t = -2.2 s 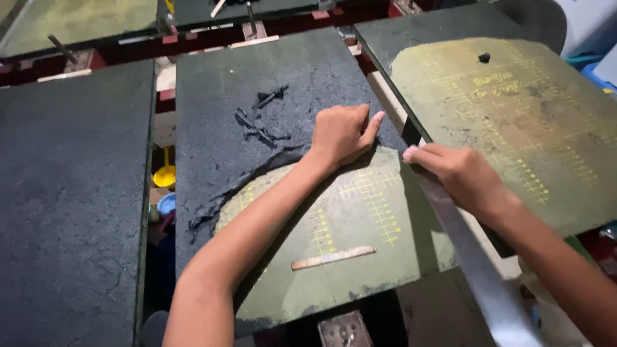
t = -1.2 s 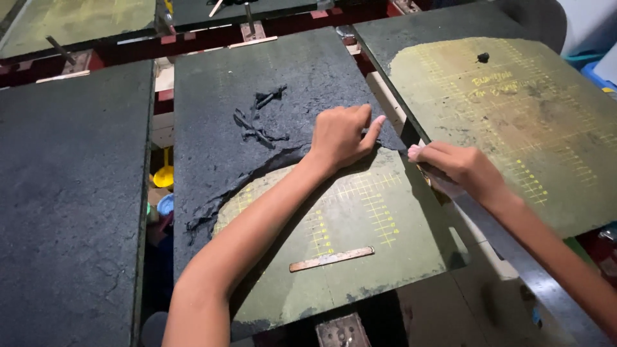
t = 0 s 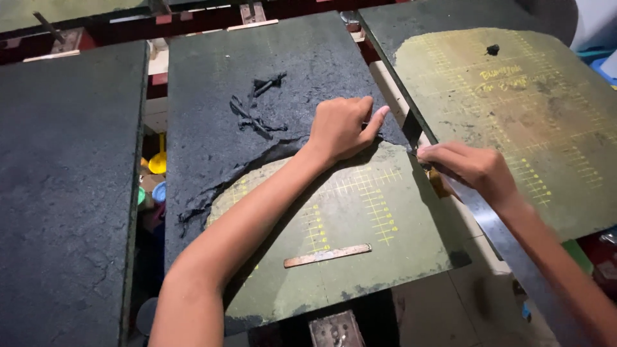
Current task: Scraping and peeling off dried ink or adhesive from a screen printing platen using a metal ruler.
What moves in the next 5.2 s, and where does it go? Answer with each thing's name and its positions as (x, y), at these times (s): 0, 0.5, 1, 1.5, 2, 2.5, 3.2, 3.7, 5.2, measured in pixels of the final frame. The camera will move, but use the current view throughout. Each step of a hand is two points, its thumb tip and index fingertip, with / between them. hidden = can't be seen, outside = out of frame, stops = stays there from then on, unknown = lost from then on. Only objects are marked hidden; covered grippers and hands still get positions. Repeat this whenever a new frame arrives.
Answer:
long steel ruler: (511, 253) (506, 261) (521, 249) (497, 261) (504, 271) (468, 262) (490, 258) (448, 266) (393, 253)
left hand: (385, 110)/(358, 123) (388, 113)/(360, 125) (386, 108)/(359, 123) (390, 113)/(360, 125) (387, 110)/(358, 124) (389, 113)/(362, 124) (391, 129)/(392, 126) (369, 95)/(372, 96) (371, 121)/(376, 113)
right hand: (431, 162)/(420, 155) (423, 162)/(416, 153) (433, 161)/(427, 152) (419, 164)/(413, 155) (425, 163)/(418, 161) (422, 158)/(417, 160) (414, 158)/(405, 158) (405, 160)/(403, 159) (393, 149)/(397, 159)

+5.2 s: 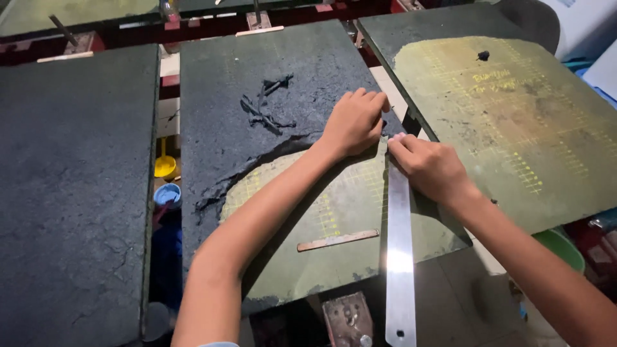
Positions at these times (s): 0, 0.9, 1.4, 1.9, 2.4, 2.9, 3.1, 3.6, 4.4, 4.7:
long steel ruler: (399, 241) (568, 119) (561, 109) (577, 105) (572, 100) (569, 98) (570, 98) (566, 97) stops
left hand: (377, 118)/(381, 111) (390, 137)/(394, 140) (396, 131)/(382, 133) (398, 134)/(392, 129) (396, 120)/(413, 104) (389, 132)/(391, 138) (390, 132)/(394, 130) (384, 129)/(391, 129) (393, 130)/(395, 134) (390, 127)/(396, 128)
right hand: (398, 144)/(402, 153) (469, 83)/(476, 91) (472, 82)/(476, 88) (480, 80)/(485, 87) (474, 81)/(481, 85) (472, 82)/(477, 87) (473, 81)/(479, 86) (479, 80)/(485, 83) (475, 81)/(482, 84) (483, 79)/(487, 81)

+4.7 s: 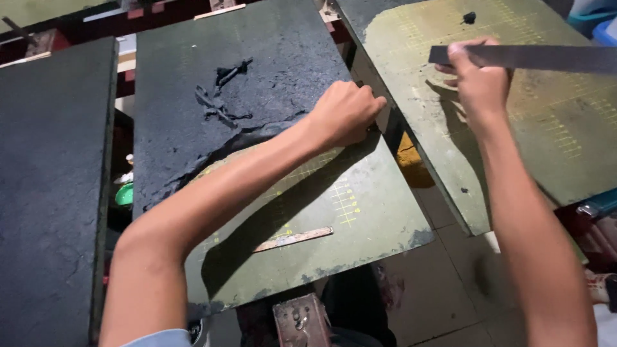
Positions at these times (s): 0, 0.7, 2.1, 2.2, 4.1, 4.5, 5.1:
long steel ruler: (545, 58) (563, 55) (563, 54) (562, 54) hidden (346, 151) (246, 218)
left hand: (355, 109)/(362, 111) (383, 118)/(379, 106) (366, 133)/(357, 112) (365, 132)/(356, 112) (106, 107)/(91, 143) (144, 131)/(133, 104) (172, 141)/(153, 148)

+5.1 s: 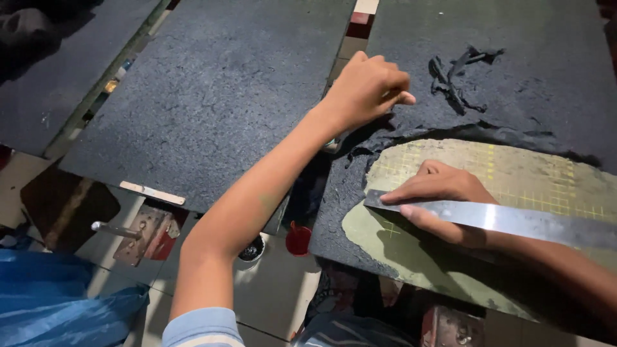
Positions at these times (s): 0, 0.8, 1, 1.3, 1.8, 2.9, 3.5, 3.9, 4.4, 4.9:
long steel ruler: (516, 222) (526, 220) (521, 230) (516, 246) (513, 249) (506, 255) (522, 260) (542, 240) (550, 245) (552, 243)
left hand: (414, 101)/(393, 99) (359, 86)/(356, 78) (356, 83)/(356, 85) (380, 78)/(362, 73) (368, 75)/(368, 64) (376, 70)/(402, 28) (377, 150)/(356, 141) (373, 194)/(347, 189) (361, 191)/(347, 193) (367, 187)/(343, 189)
right hand: (405, 207)/(385, 200) (404, 195)/(390, 195) (399, 200)/(384, 198) (391, 206)/(381, 195) (396, 203)/(384, 199) (392, 209)/(383, 201) (389, 207)/(382, 196) (424, 171)/(410, 162) (419, 175)/(407, 166) (417, 177)/(405, 169)

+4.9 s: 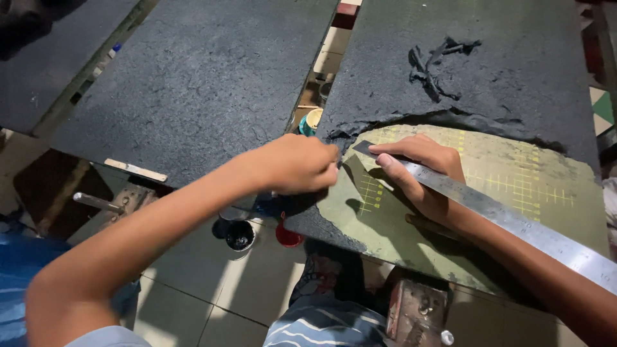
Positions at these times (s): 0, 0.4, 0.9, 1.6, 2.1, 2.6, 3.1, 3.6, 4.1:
long steel ruler: (496, 212) (492, 209) (492, 209) (506, 155) (480, 119) (466, 97) (455, 90) (459, 82) (481, 93)
left hand: (338, 166)/(317, 170) (358, 169)/(323, 165) (337, 164)/(326, 168) (338, 158)/(320, 169) (337, 158)/(320, 171) (337, 155)/(319, 170) (336, 154)/(318, 170) (339, 154)/(320, 172) (356, 179)/(315, 169)
right hand: (379, 153)/(370, 147) (380, 154)/(369, 146) (382, 154)/(371, 146) (373, 180)/(374, 176) (364, 169)/(364, 169) (365, 152)/(365, 156) (360, 160)/(359, 164) (375, 138)/(371, 139) (383, 141)/(389, 149)

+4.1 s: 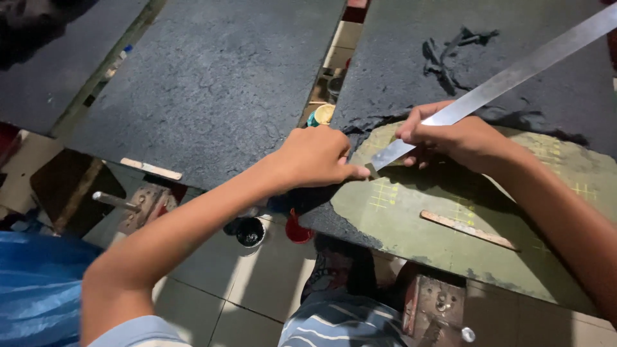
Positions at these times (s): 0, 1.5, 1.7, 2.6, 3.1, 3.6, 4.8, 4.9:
long steel ruler: (501, 83) (466, 81) (452, 83) (457, 77) (471, 79) (488, 80) (577, 76) (579, 73)
left hand: (370, 173)/(328, 164) (352, 150)/(332, 166) (351, 152)/(331, 164) (349, 148)/(331, 164) (347, 147)/(331, 163) (345, 148)/(328, 163) (368, 143)/(346, 138) (367, 137)/(347, 135)
right hand: (398, 134)/(404, 143) (374, 153)/(377, 152) (373, 152)/(377, 151) (376, 141)/(378, 140) (377, 144)/(378, 145) (388, 142)/(387, 141) (442, 111)/(440, 110) (437, 116)/(436, 114)

